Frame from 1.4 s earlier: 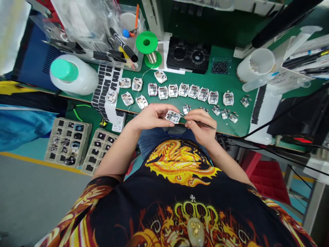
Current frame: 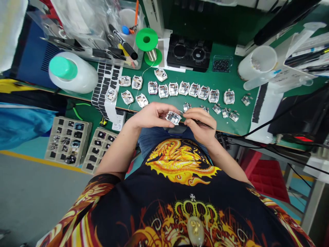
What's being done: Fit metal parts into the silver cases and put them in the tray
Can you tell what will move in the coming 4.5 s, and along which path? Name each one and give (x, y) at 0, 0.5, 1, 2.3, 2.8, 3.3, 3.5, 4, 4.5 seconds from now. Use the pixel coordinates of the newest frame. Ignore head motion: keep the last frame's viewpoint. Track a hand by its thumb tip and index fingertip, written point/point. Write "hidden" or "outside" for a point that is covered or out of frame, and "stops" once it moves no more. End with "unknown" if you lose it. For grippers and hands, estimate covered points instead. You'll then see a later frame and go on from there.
silver watch case: (173, 118) (174, 114) (174, 112) (174, 114) (175, 112) (174, 113) (174, 113) (175, 113) (168, 112)
metal tweezers: (199, 123) (199, 128) (196, 130) (196, 132) (196, 133) (192, 132) (192, 132) (197, 134) (192, 131)
small metal part: (175, 119) (176, 115) (176, 113) (176, 114) (176, 113) (176, 113) (176, 113) (179, 112) (180, 110)
left hand: (175, 129)/(180, 115) (177, 124)/(180, 109) (177, 121)/(180, 108) (177, 123)/(179, 110) (177, 122)/(179, 108) (178, 123)/(179, 110) (178, 122)/(179, 110) (177, 122)/(179, 109) (169, 117)/(172, 108)
right hand: (186, 121)/(183, 118) (188, 125)/(182, 125) (187, 126)/(178, 123) (188, 128)/(180, 126) (187, 128)/(179, 124) (182, 127)/(176, 120) (183, 127)/(176, 121) (188, 128)/(183, 121) (186, 126)/(180, 118)

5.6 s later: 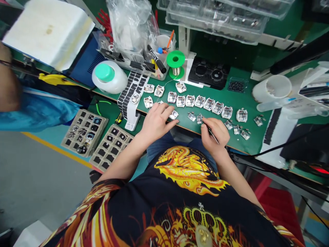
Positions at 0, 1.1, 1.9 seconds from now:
metal tweezers: (212, 134) (211, 128) (255, 154)
left hand: (176, 120)/(175, 109) (191, 141)/(186, 142) (200, 138)/(197, 140)
right hand: (203, 126)/(201, 120) (203, 124)/(203, 116) (256, 151)/(250, 141)

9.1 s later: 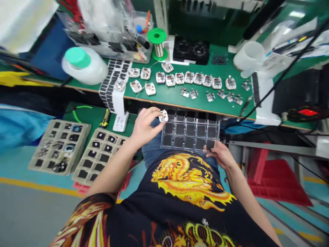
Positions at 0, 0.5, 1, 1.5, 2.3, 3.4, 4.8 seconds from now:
silver watch case: (163, 116) (154, 116) (157, 117) (158, 116) (157, 118) hidden (157, 117)
silver watch case: (150, 89) (150, 89) (150, 89) (154, 94) (167, 117) (177, 115) (167, 116)
silver watch case: (136, 86) (136, 86) (136, 86) (136, 87) (137, 87) (167, 118) (178, 115)
clear plastic compartment tray: (190, 130) (181, 129) stops
left hand: (164, 122)/(164, 117) (155, 121)/(154, 119) (152, 105)/(149, 99) (157, 101)/(158, 94) (140, 94)/(140, 83) (169, 120)/(169, 115) (149, 78)/(147, 67)
right hand: (210, 151)/(208, 143) (202, 144)/(199, 137) stops

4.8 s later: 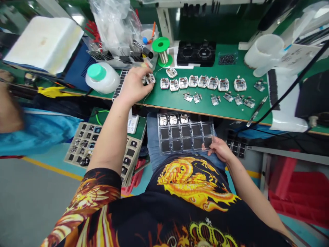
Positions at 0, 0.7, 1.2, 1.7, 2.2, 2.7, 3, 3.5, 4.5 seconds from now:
silver watch case: (150, 79) (192, 121) (189, 118) stops
silver watch case: (172, 72) (172, 72) (172, 72) (175, 70) (201, 122) (201, 119) stops
silver watch case: (129, 92) (129, 92) (129, 92) (129, 92) (129, 92) (131, 93) (129, 93) (157, 126) (163, 137)
left hand: (154, 85)/(152, 75) (193, 125)/(192, 120) (173, 78)/(169, 70) (179, 81)/(175, 74) (202, 124)/(200, 121) (135, 98)/(142, 88) (127, 100)/(138, 90) (156, 129)/(162, 122) (162, 134)/(158, 136)

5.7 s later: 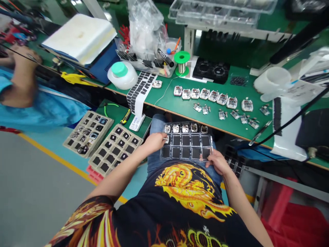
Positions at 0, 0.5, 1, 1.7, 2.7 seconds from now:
silver watch case: (157, 84) (157, 84) (157, 84) (156, 81) (176, 139)
left hand: (165, 140)/(166, 140) (165, 140)/(164, 141) (154, 95)/(155, 83) (158, 83)/(155, 78) (168, 138)/(166, 133)

